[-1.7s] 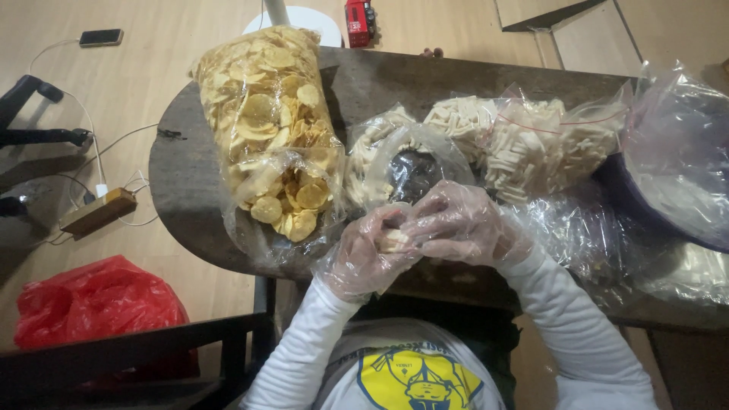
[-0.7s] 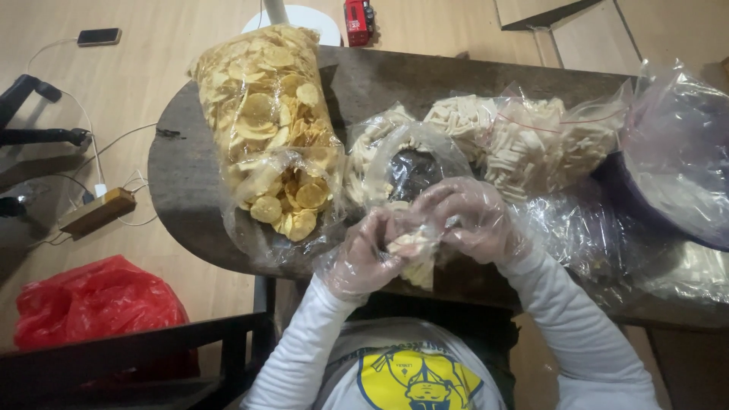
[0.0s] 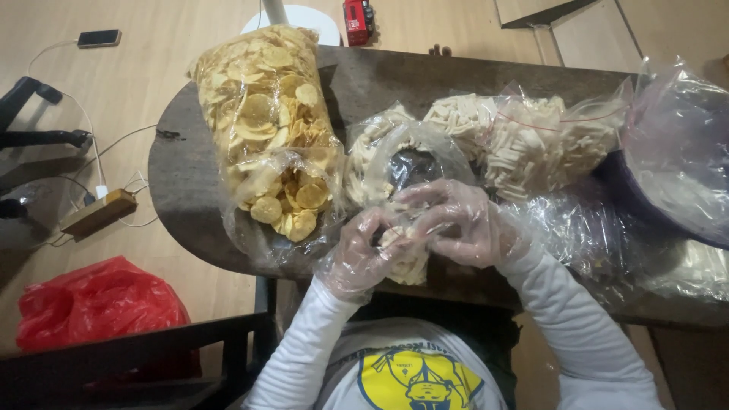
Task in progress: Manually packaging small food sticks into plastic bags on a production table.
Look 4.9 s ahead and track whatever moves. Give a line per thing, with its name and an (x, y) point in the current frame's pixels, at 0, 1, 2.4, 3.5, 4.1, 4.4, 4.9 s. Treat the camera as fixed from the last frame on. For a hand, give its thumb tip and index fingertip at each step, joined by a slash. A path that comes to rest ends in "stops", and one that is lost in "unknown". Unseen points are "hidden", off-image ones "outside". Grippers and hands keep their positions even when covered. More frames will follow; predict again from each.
small clear zip bag of white food sticks: (406, 253) (405, 249) (405, 247) (390, 265) (390, 265) (386, 259) (385, 256)
white food stick: hidden hidden hidden hidden hidden (410, 182) (408, 218)
left hand: (417, 235)/(404, 226) (412, 220)/(405, 210) (439, 269)/(408, 210) (422, 282)/(415, 237) (422, 284)/(414, 238) (411, 268)/(406, 229) (415, 258)/(405, 219)
right hand: (418, 235)/(413, 235) (422, 228)/(423, 231) (438, 240)/(418, 238) (396, 225)/(390, 197) (404, 204)/(394, 193) (412, 189)/(411, 183) (420, 223)/(416, 204)

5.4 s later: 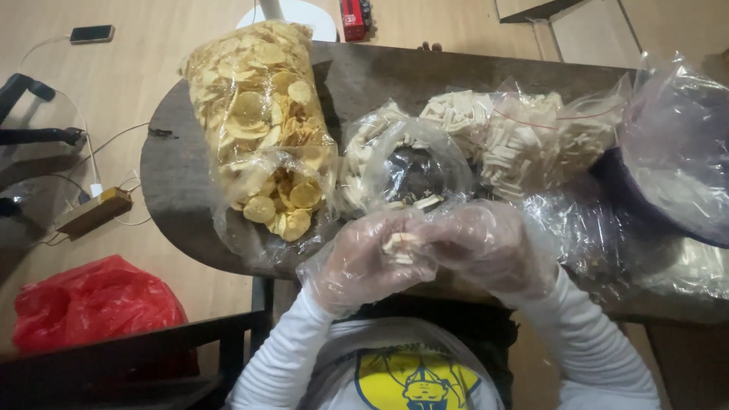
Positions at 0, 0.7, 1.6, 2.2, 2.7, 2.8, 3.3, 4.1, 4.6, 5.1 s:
small clear zip bag of white food sticks: (401, 247) (392, 253) (380, 248) (386, 245) (385, 244) (386, 239) (380, 235) stops
white food stick: (427, 203) (427, 203) (423, 210) (408, 225) (391, 231) (391, 232) (381, 225) (383, 225) (375, 222) (383, 227)
left hand: (436, 256)/(425, 228) (429, 249)/(406, 223) (405, 256)/(379, 209) (419, 255)/(392, 213) (423, 251)/(394, 210) (420, 251)/(390, 211) (400, 245)/(371, 206) (406, 238)/(372, 213) (393, 240)/(344, 210) (405, 255)/(388, 216)
right hand: (433, 227)/(427, 218) (423, 269)/(412, 263) (418, 214)/(422, 202) (426, 223)/(437, 211) (428, 228)/(431, 225) (430, 221)/(429, 216) (454, 189)/(425, 200) (433, 202)/(430, 188) (422, 209)/(417, 199) (390, 228)/(384, 210)

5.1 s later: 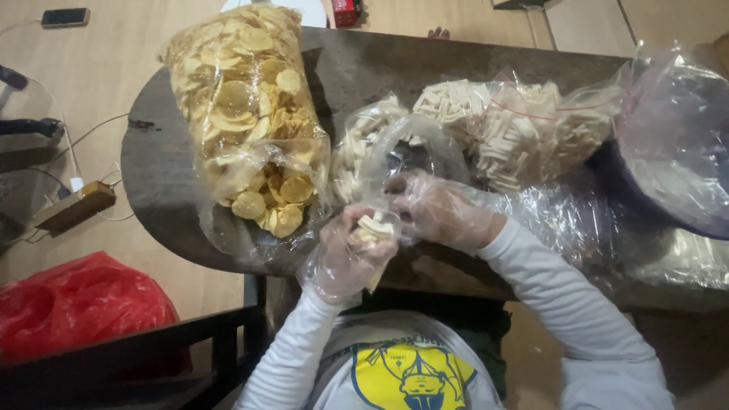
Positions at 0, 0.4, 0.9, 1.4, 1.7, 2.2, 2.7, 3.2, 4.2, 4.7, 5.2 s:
small clear zip bag of white food sticks: (374, 233) (402, 256) (407, 247) (396, 233) (385, 236) (380, 233) (403, 209) (435, 230) (454, 214) stops
white food stick: (377, 225) (408, 249) (410, 242) (402, 224) (391, 227) (387, 223) hidden hidden hidden hidden hidden
left hand: (399, 253)/(381, 214) (423, 269)/(414, 238) (426, 257)/(405, 225) (420, 226)/(389, 216) (403, 228)/(388, 218) (407, 233)/(382, 212) (432, 207)/(412, 180) (427, 210)/(428, 211) (407, 151)/(431, 137) (386, 160)/(382, 134) (423, 153)/(412, 168)
right hand: (383, 224)/(377, 205) (392, 208)/(383, 196) (387, 210)/(371, 192) (405, 196)/(399, 182) (387, 221)/(380, 189) (394, 185)/(394, 176) (422, 203)/(415, 197) (448, 204)/(447, 194) (453, 158)/(470, 179) stops

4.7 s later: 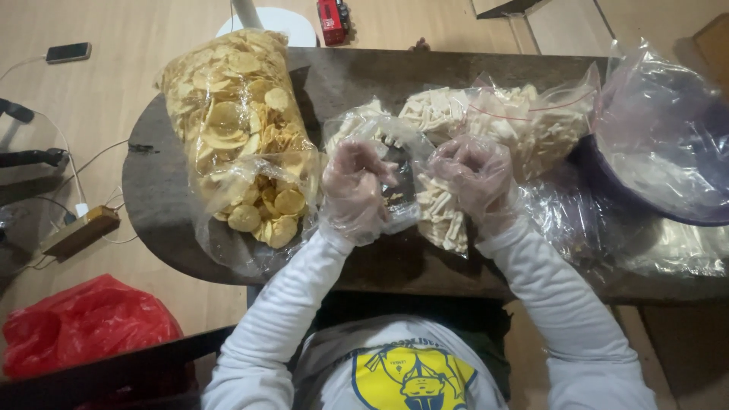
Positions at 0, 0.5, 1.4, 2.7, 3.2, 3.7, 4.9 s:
small clear zip bag of white food sticks: (439, 213) (440, 213) (445, 210) (423, 194) (417, 189) (420, 190) (423, 201)
left hand: (370, 167)/(364, 143) (402, 158)/(393, 173) (433, 188)/(429, 178) (410, 169)/(404, 172) (403, 158)/(397, 154) (413, 159)/(406, 156) (412, 167)/(417, 162)
right hand: (434, 159)/(455, 180) (434, 160)/(452, 179) (427, 159)/(433, 169) (451, 162)/(439, 146) (435, 140)/(438, 147) (454, 134)/(457, 138) (418, 167)/(432, 146)

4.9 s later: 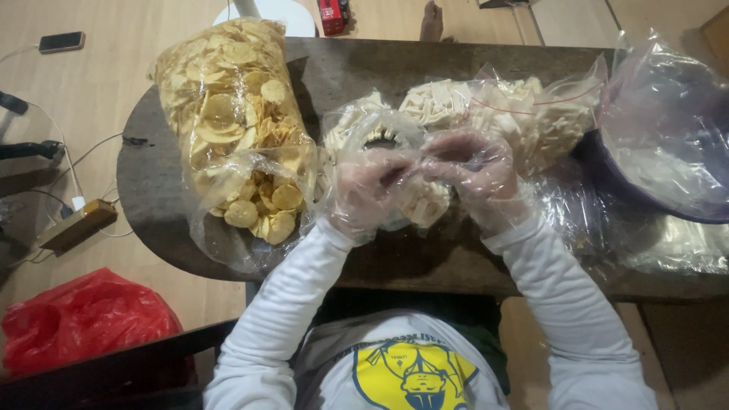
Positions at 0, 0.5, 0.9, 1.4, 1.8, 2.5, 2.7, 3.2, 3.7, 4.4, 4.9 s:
small clear zip bag of white food sticks: (424, 197) (422, 194) (423, 192) (419, 182) (430, 166) (457, 191) (437, 196) (417, 194) (424, 186) (426, 204) (442, 182)
left hand: (413, 163)/(419, 157) (414, 154)/(415, 152) (412, 154)/(416, 153) (413, 165)/(412, 154) (430, 206)/(403, 155) (440, 186)/(438, 181) (425, 199)/(418, 198) (411, 177)/(399, 182) (414, 159)/(403, 166) (430, 173)/(438, 168) (449, 192)/(441, 157)
right hand: (420, 162)/(434, 140) (436, 157)/(432, 143) (448, 143)/(442, 133) (410, 208)/(416, 144) (406, 179)/(423, 144) (450, 172)/(453, 159) (422, 183)/(441, 160) (393, 206)/(443, 169) (390, 209)/(440, 166) (392, 222)/(414, 194) (413, 212)/(446, 183)

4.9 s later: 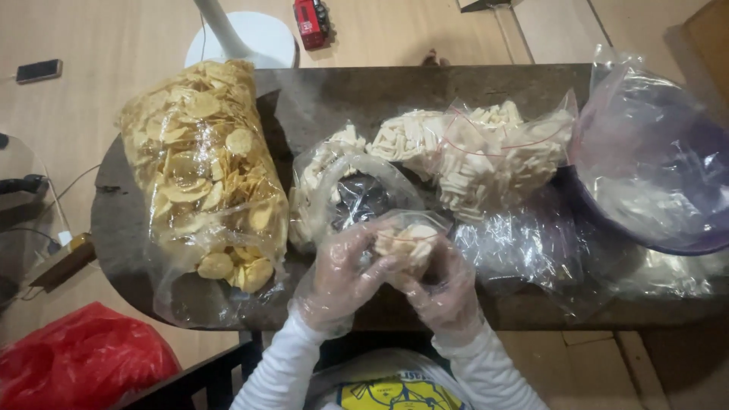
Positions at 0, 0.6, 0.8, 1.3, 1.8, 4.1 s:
small clear zip bag of white food sticks: (407, 244) (463, 214) (453, 202) (434, 217) (440, 201) (440, 201)
large open clear bag with a few white sticks: (355, 191) (353, 196) (350, 194) (345, 200) (352, 209) (363, 213)
left hand: (412, 258)/(403, 219) (377, 256)/(374, 248) (364, 251)/(363, 240) (364, 254)/(364, 245) (391, 290)/(384, 269) (494, 355)/(491, 349)
right hand: (382, 269)/(414, 238) (449, 227)/(486, 218) (450, 202)/(493, 181) (424, 226)/(452, 199) (443, 232)/(482, 195) (504, 279)/(484, 275)

